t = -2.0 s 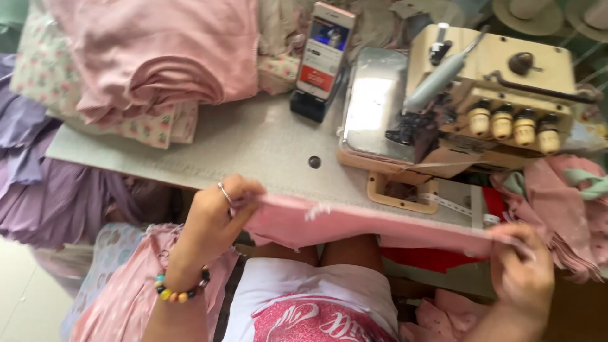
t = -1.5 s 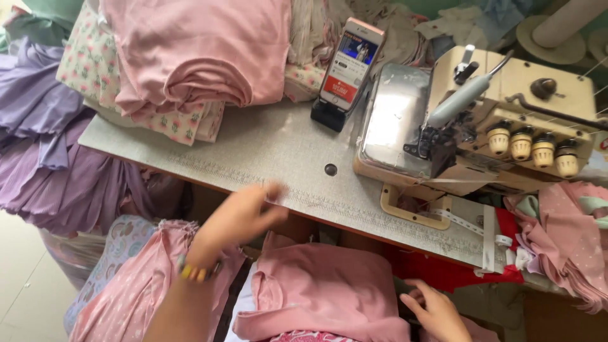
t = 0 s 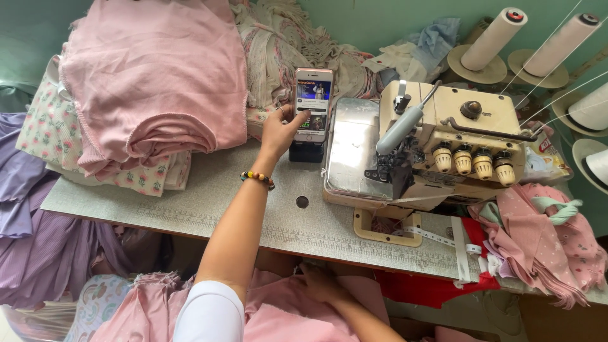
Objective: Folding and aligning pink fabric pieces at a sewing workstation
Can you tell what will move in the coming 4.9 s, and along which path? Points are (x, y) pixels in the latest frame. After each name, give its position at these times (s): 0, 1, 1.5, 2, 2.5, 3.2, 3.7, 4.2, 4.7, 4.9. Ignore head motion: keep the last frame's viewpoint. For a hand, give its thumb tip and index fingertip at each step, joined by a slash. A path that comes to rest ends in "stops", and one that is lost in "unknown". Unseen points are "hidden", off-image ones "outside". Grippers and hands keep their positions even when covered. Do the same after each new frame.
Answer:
pink shirt: (304, 312) (305, 314) (301, 317) (287, 315) (283, 312) (291, 306) (298, 305) (301, 265) (299, 262) (300, 260)
left hand: (308, 112)/(304, 118) (304, 108)/(299, 115) (306, 272)/(305, 272) (292, 293)/(290, 284) (289, 285)/(286, 280) (297, 286)/(287, 293) (306, 285)/(304, 287) (274, 258)/(270, 253) (207, 245)/(203, 249) (201, 251)/(197, 250)
right hand: (290, 280)/(300, 274) (286, 285)/(294, 283) (298, 284)/(295, 282) (297, 287)/(295, 275) (302, 287)/(305, 282) (304, 288)/(313, 289) (311, 290)/(317, 291) (340, 288)/(345, 290) (379, 260)/(375, 260) (387, 259)/(385, 264)

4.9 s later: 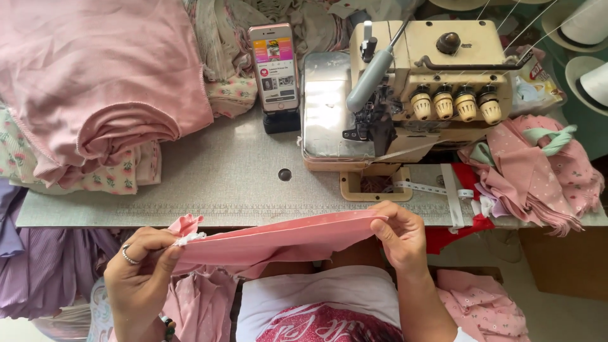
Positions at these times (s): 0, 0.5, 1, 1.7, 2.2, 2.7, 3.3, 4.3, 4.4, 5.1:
pink shirt: (275, 243) (279, 239) (254, 195) (294, 167) (288, 156) (313, 163) (306, 169) (318, 121) (313, 106) (310, 118)
white label tape: (427, 188) (427, 188) (427, 188) (427, 188) (427, 188) (427, 188) (427, 188) (427, 188) (427, 188) (411, 186)
left hand: (178, 247)/(174, 246) (176, 248)/(174, 248) (271, 123)/(273, 131) (374, 162)/(373, 137) (368, 156)/(381, 131) (305, 88)/(294, 61) (357, 299)/(379, 228) (322, 134)/(333, 127) (321, 121)/(332, 116) (356, 166)/(358, 163)
right hand: (376, 222)/(375, 227) (373, 223)/(385, 224) (328, 283)/(324, 257) (357, 278)/(358, 268) (357, 264)/(357, 250) (353, 267)/(353, 252) (373, 295)/(364, 264) (365, 186)/(363, 174) (366, 171)/(365, 160) (405, 193)/(416, 181)

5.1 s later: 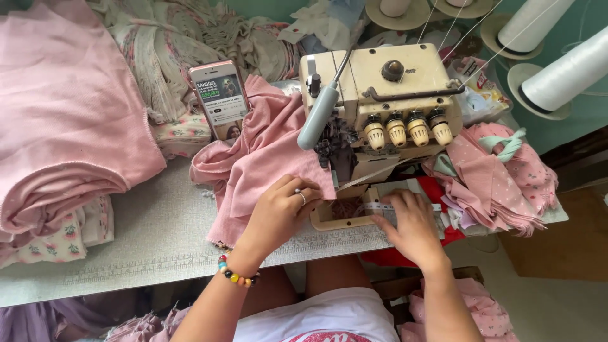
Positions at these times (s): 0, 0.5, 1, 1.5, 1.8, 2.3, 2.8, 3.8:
pink shirt: (266, 157) (265, 156) (263, 157) (257, 160) stops
white label tape: (380, 206) (377, 211) (353, 200) (332, 187) (324, 186) (330, 174) (376, 210) (354, 168)
left hand: (319, 200)/(321, 198) (307, 177)/(312, 174) (324, 198)/(323, 179) (322, 189)/(319, 183) (320, 189)/(316, 182) (325, 197)/(325, 174) (325, 193)/(321, 192) (320, 193)/(313, 167)
right hand: (374, 216)/(384, 202) (380, 211)/(370, 202) (365, 190)/(356, 176) (329, 189)/(327, 172) (336, 188)/(326, 184) (342, 172)/(338, 170) (351, 158)/(341, 163) (339, 198)/(327, 192)

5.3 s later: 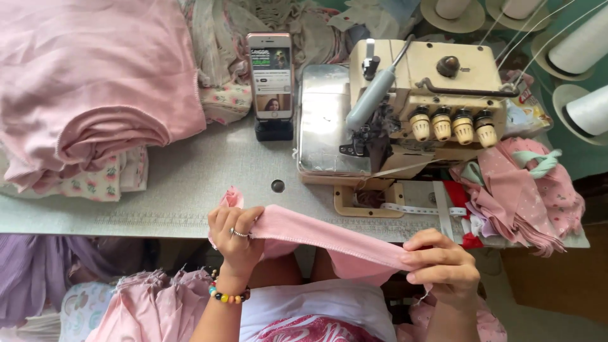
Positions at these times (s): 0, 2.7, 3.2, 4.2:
pink shirt: (328, 239) (132, 83) stops
left hand: (258, 215)/(261, 210) outside (123, 281)/(144, 289) (329, 282)/(330, 285)
right hand: (424, 283)/(407, 278) outside (336, 305)/(315, 287) (500, 263)/(499, 257)

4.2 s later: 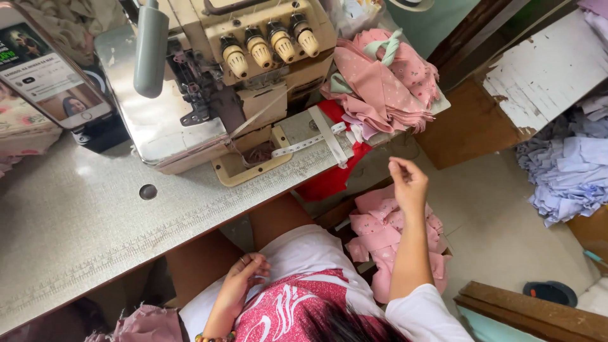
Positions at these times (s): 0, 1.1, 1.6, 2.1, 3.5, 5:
pink fabric strip: hidden (376, 224) (284, 241) (259, 238) (192, 309) (197, 291)
left hand: (259, 260)/(263, 261) (297, 256)/(296, 236) (295, 258)/(287, 244) (224, 276)/(218, 272) outside (191, 293)/(191, 287)
right hand: (391, 166)/(390, 160) (385, 221)/(388, 224) (292, 218)/(294, 217) (299, 196)/(306, 192) (229, 249)/(236, 242) (210, 283)/(213, 276)

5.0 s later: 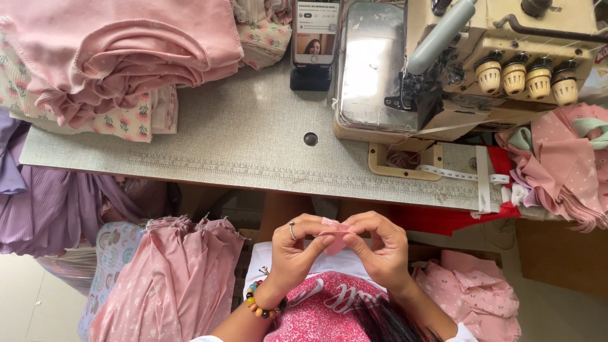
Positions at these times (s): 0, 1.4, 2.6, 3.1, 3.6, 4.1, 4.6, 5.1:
pink fabric strip: (335, 237) (377, 192) (415, 156) (397, 169) (338, 183) (339, 183) (330, 187) (338, 197)
left hand: (333, 236)/(335, 232) (362, 238)/(354, 216) (338, 211)/(336, 216) (319, 205)/(301, 197) (287, 169)/(283, 149) (330, 198)/(339, 181) (284, 197)/(289, 188) (276, 200)/(289, 189)
right hand: (345, 238)/(349, 234) (413, 143)/(421, 148) (492, 111)/(508, 123) (478, 133)/(493, 139) (395, 191)/(387, 176) (379, 186)/(382, 184) (378, 189)/(380, 188) (379, 197)/(380, 185)

